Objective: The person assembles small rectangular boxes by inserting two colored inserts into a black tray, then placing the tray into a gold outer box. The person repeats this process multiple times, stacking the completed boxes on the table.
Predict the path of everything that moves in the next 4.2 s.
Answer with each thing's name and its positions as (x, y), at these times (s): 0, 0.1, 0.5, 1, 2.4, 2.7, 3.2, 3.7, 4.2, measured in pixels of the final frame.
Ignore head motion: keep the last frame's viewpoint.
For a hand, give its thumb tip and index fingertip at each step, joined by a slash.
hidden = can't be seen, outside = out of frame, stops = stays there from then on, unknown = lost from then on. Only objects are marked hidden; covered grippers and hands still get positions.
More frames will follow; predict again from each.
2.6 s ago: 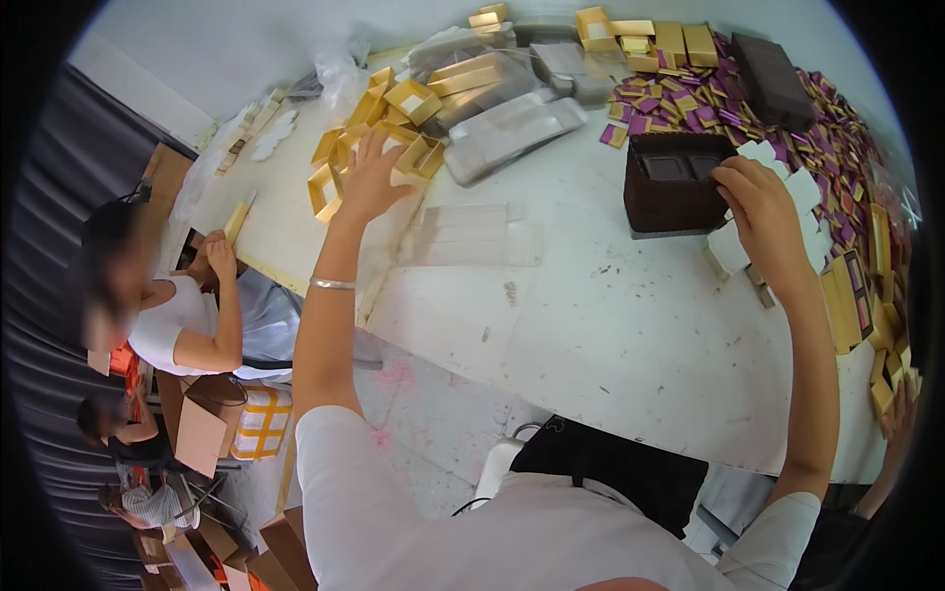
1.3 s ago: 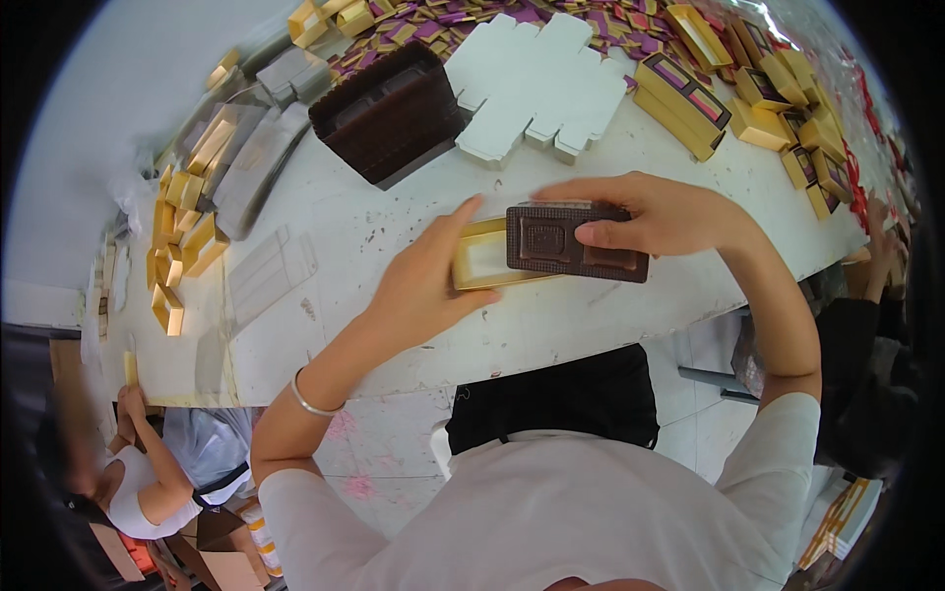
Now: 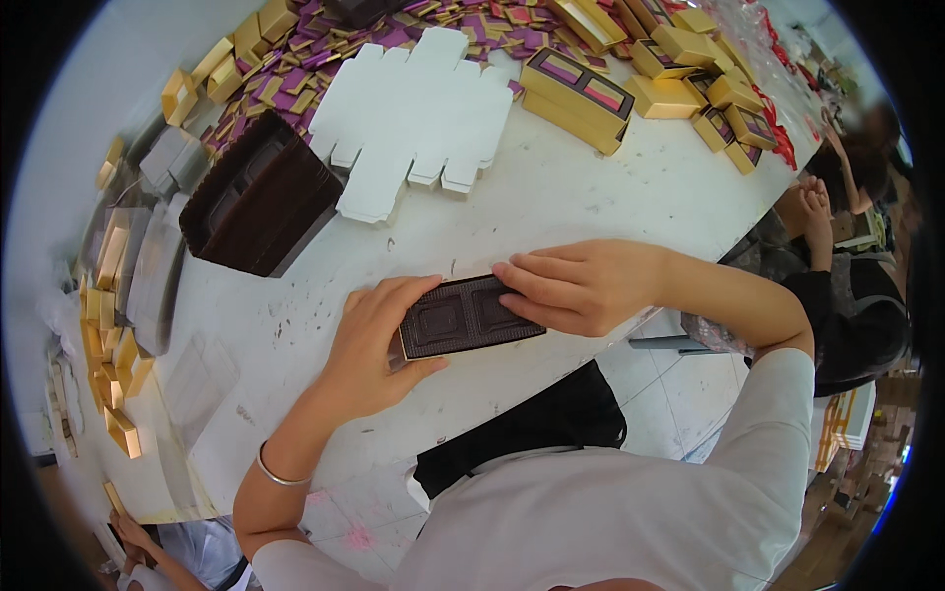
gold outer box: (470, 328) (469, 327) (473, 330) (484, 325) (445, 328) (446, 323) (481, 318) (476, 315) (474, 307)
dark brown plastic tray: (472, 315) (473, 314) (477, 318) (484, 314) (459, 301) (464, 300) (481, 306) (477, 302) (476, 296)
pink and gold chocolate square: hidden hidden hidden hidden hidden hidden hidden (522, 29) (509, 287)
left hand: (449, 365)/(435, 281) (451, 363)/(434, 280) (454, 370)/(433, 285) (454, 375)/(435, 284) (450, 358)/(417, 259) (448, 359)/(415, 261) (457, 370)/(420, 269) (448, 362)/(415, 267) (452, 355)/(421, 257)
right hand: (545, 299)/(509, 292) (549, 322)/(507, 289) (568, 356)/(528, 255) (526, 31)/(540, 28) (462, 344)/(454, 331) (457, 330)/(449, 328) (506, 22)/(519, 15) (534, 41)/(501, 11) (524, 302)/(523, 278)

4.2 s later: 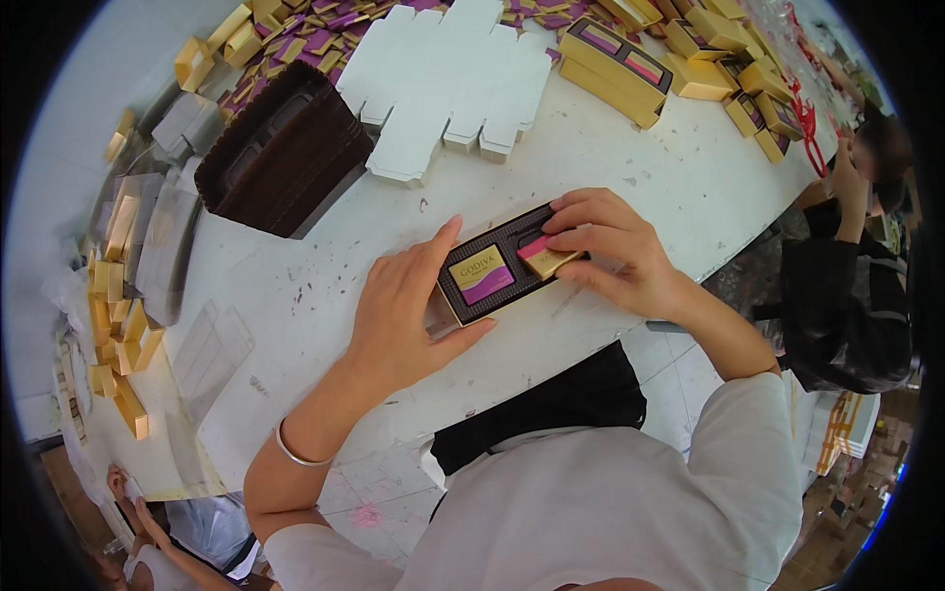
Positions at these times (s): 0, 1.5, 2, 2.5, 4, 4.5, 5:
gold outer box: (506, 275) (512, 276) (525, 267) (621, 50) stops
dark brown plastic tray: (509, 263) (513, 266) (527, 259) (631, 33) stops
purple and gold chocolate square: (481, 276) (489, 279) (489, 269) hidden (611, 20) stops
pink and gold chocolate square: (548, 254) (550, 251) (552, 252) hidden (658, 49) stops
gold outer box: hidden hidden hidden hidden (473, 301) (485, 345) (479, 295)
dark brown plastic tray: hidden hidden hidden hidden (248, 32) (472, 292) (485, 282)
left hand: (483, 324)/(456, 219) (490, 324)/(471, 226) (483, 337)/(455, 230) (485, 325)/(463, 251) (471, 371)/(422, 323) (445, 339)/(417, 256) (456, 353)/(429, 254)
right hand: (562, 271)/(563, 246) (560, 276)/(550, 248) (573, 279)/(571, 233) (658, 78)/(672, 39) (313, 64)/(311, 38) (556, 299)/(484, 227) (540, 302)/(501, 269)

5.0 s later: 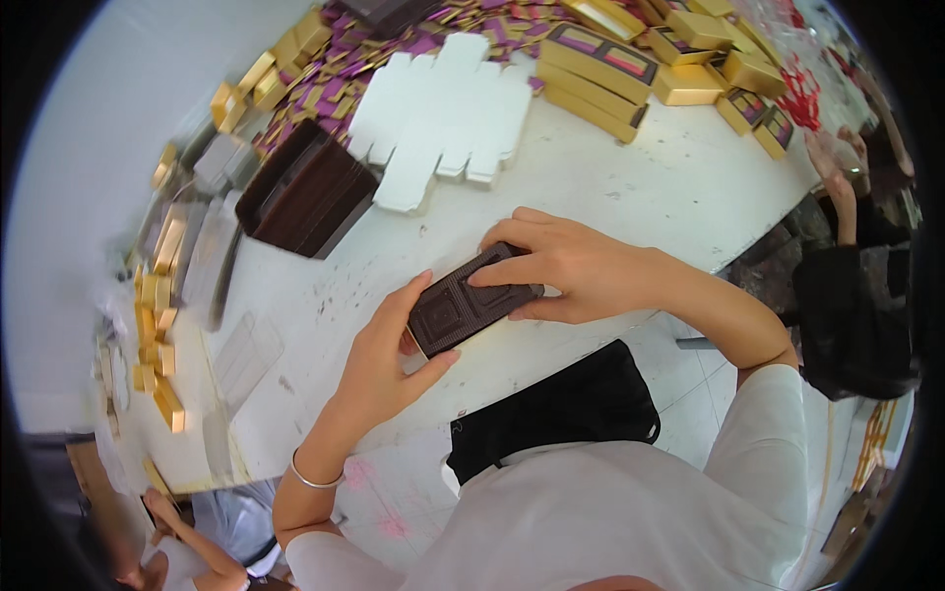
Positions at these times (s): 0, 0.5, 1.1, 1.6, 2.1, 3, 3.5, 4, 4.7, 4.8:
gold outer box: (472, 309) (496, 295) (497, 289) (499, 286) (486, 267) (482, 264) (496, 284) stops
dark brown plastic tray: (475, 297) (497, 282) (495, 277) (498, 277) (487, 257) (483, 254) (498, 280) (498, 284) (485, 282) (492, 277)
purple and gold chocolate square: hidden hidden hidden hidden hidden (470, 280) (474, 295) (473, 294) (457, 297) (462, 292)
pink and gold chocolate square: hidden hidden hidden hidden hidden hidden hidden hidden outside (568, 80)
left hand: (454, 360)/(428, 274) (487, 331)/(476, 248) (490, 332)/(492, 265) (479, 328)/(463, 254) (480, 318)/(444, 238) (473, 320)/(460, 253) (476, 334)/(466, 267) (474, 334)/(465, 265) (460, 330)/(448, 263) (464, 328)/(450, 259)
right hand: (527, 314)/(485, 284) (579, 282)/(544, 268) (560, 328)/(548, 293) (505, 46)/(496, 39) (476, 54)/(482, 43) (546, 129)/(543, 121) (548, 29)/(537, 22) (534, 33)/(538, 23) outside (583, 101)/(545, 65)

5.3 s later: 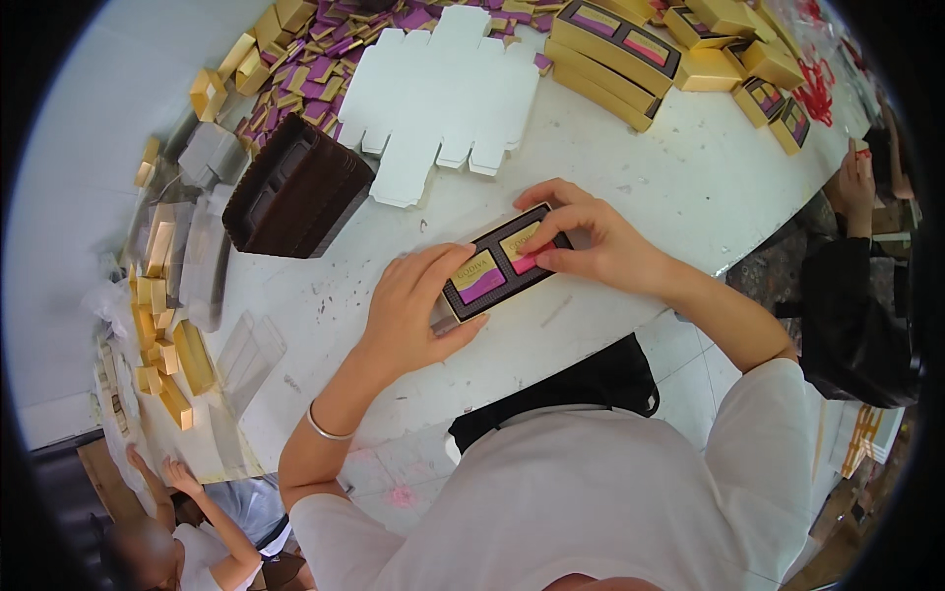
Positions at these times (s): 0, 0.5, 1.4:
gold outer box: (503, 270) (636, 230) (202, 590)
dark brown plastic tray: (503, 262) (637, 220) outside
purple and gold chocolate square: (477, 276) (606, 215) hidden
pink and gold chocolate square: (527, 247) (658, 217) hidden
left hand: (475, 317)/(469, 250) (487, 393)/(459, 299) outside/(233, 570)
right hand: (541, 264)/(529, 259) (667, 260)/(674, 209) (334, 154)/(310, 137)

